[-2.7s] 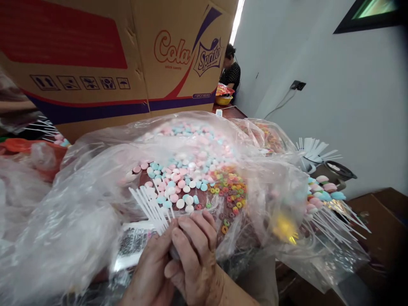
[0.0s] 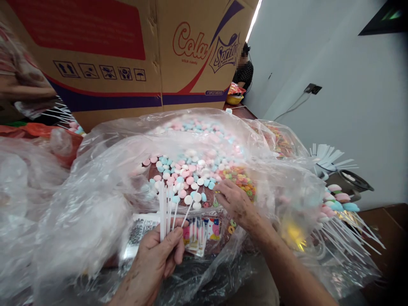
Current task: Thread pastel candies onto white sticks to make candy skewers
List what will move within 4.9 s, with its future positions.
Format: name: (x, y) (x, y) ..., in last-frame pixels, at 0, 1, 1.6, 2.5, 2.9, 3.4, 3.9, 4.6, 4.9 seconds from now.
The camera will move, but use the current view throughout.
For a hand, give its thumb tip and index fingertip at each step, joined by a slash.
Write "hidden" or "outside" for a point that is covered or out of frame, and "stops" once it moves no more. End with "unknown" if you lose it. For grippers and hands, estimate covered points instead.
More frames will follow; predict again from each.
bundle of white sticks: (165, 216) (161, 214) (161, 215) (188, 216) (189, 217) (192, 220) (191, 219) (179, 218) (180, 220)
white skewer stick: (186, 217) (182, 216) (183, 216) (200, 212) (202, 212) (204, 216) (202, 221) (194, 217) (195, 217)
blue and white candy: hidden hidden hidden (215, 192) (216, 190) (216, 196) (213, 209) (193, 218) (194, 220)
left hand: (185, 225)/(185, 233) (180, 225)/(182, 234) (181, 226)/(183, 233) (192, 227)/(197, 234) (192, 226)/(195, 238) (197, 230)/(200, 238) (195, 232)/(199, 236) (186, 230)/(189, 238) (186, 232)/(189, 241)
right hand: (216, 194)/(212, 198) (206, 192)/(200, 192) (202, 196)/(197, 197) (213, 197)/(215, 191) (215, 195)/(217, 191) (217, 201)/(212, 196) (213, 213)/(208, 207) (229, 197)/(223, 200) (228, 200)/(224, 202)

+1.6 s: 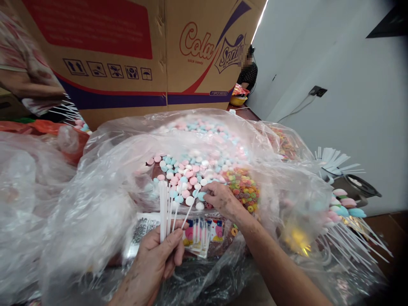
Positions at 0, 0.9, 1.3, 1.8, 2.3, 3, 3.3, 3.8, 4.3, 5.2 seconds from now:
bundle of white sticks: (165, 214) (191, 216) (193, 217) (196, 220) (194, 219) (182, 218) (183, 220) (187, 220) (199, 221) (176, 219)
white skewer stick: (187, 216) (204, 213) (205, 213) (208, 217) (205, 222) (198, 217) (199, 218) (201, 219) (209, 219) (195, 215)
blue and white candy: hidden (219, 193) (221, 192) (220, 197) (217, 210) (196, 219) (197, 220) (200, 222) (207, 224) (194, 219)
green gummy ring: hidden hidden hidden hidden hidden hidden hidden hidden (226, 198) (198, 209)
left hand: (186, 226)/(187, 233) (195, 227)/(201, 234) (196, 227)/(199, 239) (201, 231)/(203, 239) (198, 232)/(202, 237) (190, 231)/(193, 238) (190, 232)/(193, 242) (193, 234)/(195, 246) (200, 235)/(202, 248) (188, 231)/(189, 238)
right hand: (206, 197)/(200, 198) (218, 198)/(219, 192) (220, 196)/(221, 192) (221, 202)/(217, 197) (217, 214)/(212, 208) (232, 199)/(226, 202) (231, 202)/(227, 203) (227, 203)/(226, 208) (228, 201)/(228, 197) (219, 189)/(214, 190)

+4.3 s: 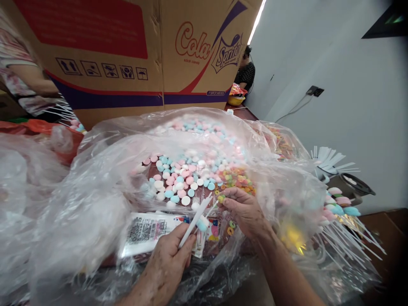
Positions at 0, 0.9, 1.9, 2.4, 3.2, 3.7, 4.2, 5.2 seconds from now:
bundle of white sticks: (194, 221) (171, 219) (158, 216) (158, 216) (184, 220) (184, 220) (181, 222) (183, 223)
white skewer stick: (205, 219) (191, 215) (178, 212) (178, 213) (194, 217) (194, 217) (194, 219) (197, 220)
blue and white candy: (202, 224) (189, 219) (177, 215) (177, 216) (192, 220) (191, 220) (191, 222) (194, 225)
green gummy ring: (221, 198) (194, 209) (182, 204) (182, 205) (197, 212) (196, 212) (197, 214) (199, 216)
blue and white candy: hidden hidden hidden hidden (211, 193) (210, 194) (210, 197) (207, 202)
left hand: (195, 235)/(197, 248) (183, 231)/(184, 238) (173, 228)/(171, 247) (172, 228)/(172, 242) (185, 231)/(188, 241) (185, 231)/(188, 239) (184, 233)/(185, 245) (186, 237)/(188, 250)
right hand: (223, 200)/(223, 197) (215, 189)/(211, 190) (198, 187)/(193, 187) (197, 189)/(190, 188) (211, 194)/(210, 191) (209, 195)/(208, 191) (213, 197)/(209, 191) (210, 207)/(202, 195)

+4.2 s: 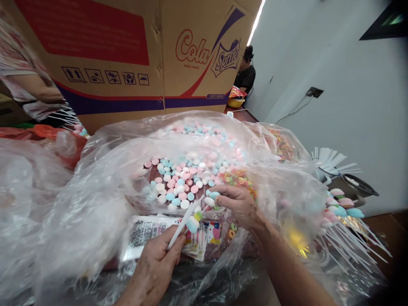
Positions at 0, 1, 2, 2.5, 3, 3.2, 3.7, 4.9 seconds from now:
bundle of white sticks: (182, 224) (185, 226) (173, 223) (174, 224) (178, 224) (187, 224) (195, 226) (147, 223)
white skewer stick: (195, 221) (198, 222) (190, 216) (190, 218) (193, 218) (199, 220) (205, 224) (169, 218)
blue and white candy: (193, 224) (195, 227) (188, 222) (188, 224) (190, 225) (195, 227) (201, 232) (165, 226)
green gummy ring: (198, 217) (200, 218) (191, 214) (191, 215) (194, 217) (199, 219) (206, 223) (169, 218)
blue and white candy: (211, 199) (208, 204) (197, 206) (197, 207) (199, 210) (204, 213) (211, 216) (174, 210)
orange gummy ring: hidden hidden hidden hidden hidden (218, 196) (219, 206) (177, 203)
left hand: (185, 235)/(186, 248) (187, 239)/(189, 253) (182, 232)/(178, 255) (183, 236)/(181, 253) (184, 235)/(185, 252) (189, 237)/(190, 252) (195, 238)/(200, 245) (162, 234)/(159, 256)
right hand: (214, 200)/(209, 193) (210, 210)/(203, 197) (232, 199)/(226, 199) (231, 204)/(226, 204) (221, 198)/(217, 201) (219, 197)/(219, 198) (221, 206)/(220, 203) (204, 190)/(199, 190)

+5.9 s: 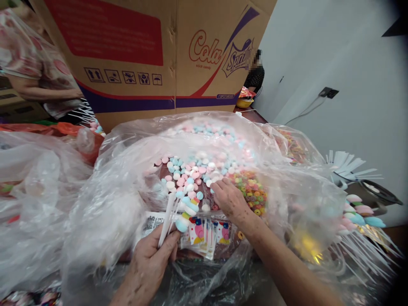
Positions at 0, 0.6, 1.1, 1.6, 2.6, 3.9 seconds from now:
bundle of white sticks: (168, 219) (168, 219) (171, 219) (173, 219) (176, 220) (200, 225)
white skewer stick: (186, 216) (187, 215) (191, 216) (192, 217) (194, 217) (213, 220)
blue and white candy: (182, 224) (183, 223) (187, 224) (188, 224) (190, 225) (207, 229)
green gummy ring: (186, 216) (187, 215) (191, 216) (192, 217) (194, 217) (210, 221)
blue and white candy: (191, 209) (192, 208) (196, 209) (197, 209) (200, 211) (216, 215)
orange gummy ring: (194, 201) (195, 201) (199, 202) (200, 203) (203, 203) (219, 207)
pastel blue candy: hidden (231, 207) (236, 198) (225, 200) (220, 200) (222, 202)
left hand: (179, 233)/(175, 252) (181, 233)/(180, 247) (182, 232)/(179, 252) (185, 233)/(182, 252) (185, 235)/(184, 252) (203, 235)/(206, 243)
right hand: (216, 191)/(211, 192) (236, 209)/(230, 212) (238, 201)/(235, 200) (230, 202)/(223, 198) (223, 203)/(215, 197) (225, 207)/(216, 195)

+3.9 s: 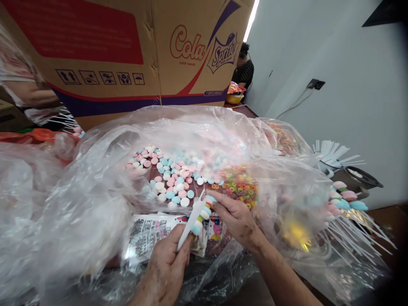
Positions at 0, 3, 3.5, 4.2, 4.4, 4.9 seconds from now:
bundle of white sticks: (189, 224) hidden (174, 212) (179, 217) (158, 206) (151, 208)
white skewer stick: (202, 218) (325, 184) hidden hidden hidden hidden
right hand: (213, 204)/(204, 193) (343, 192)/(338, 187) (320, 226)/(335, 206) (206, 272)/(209, 222) (220, 228)/(220, 207) (243, 215)/(241, 221)

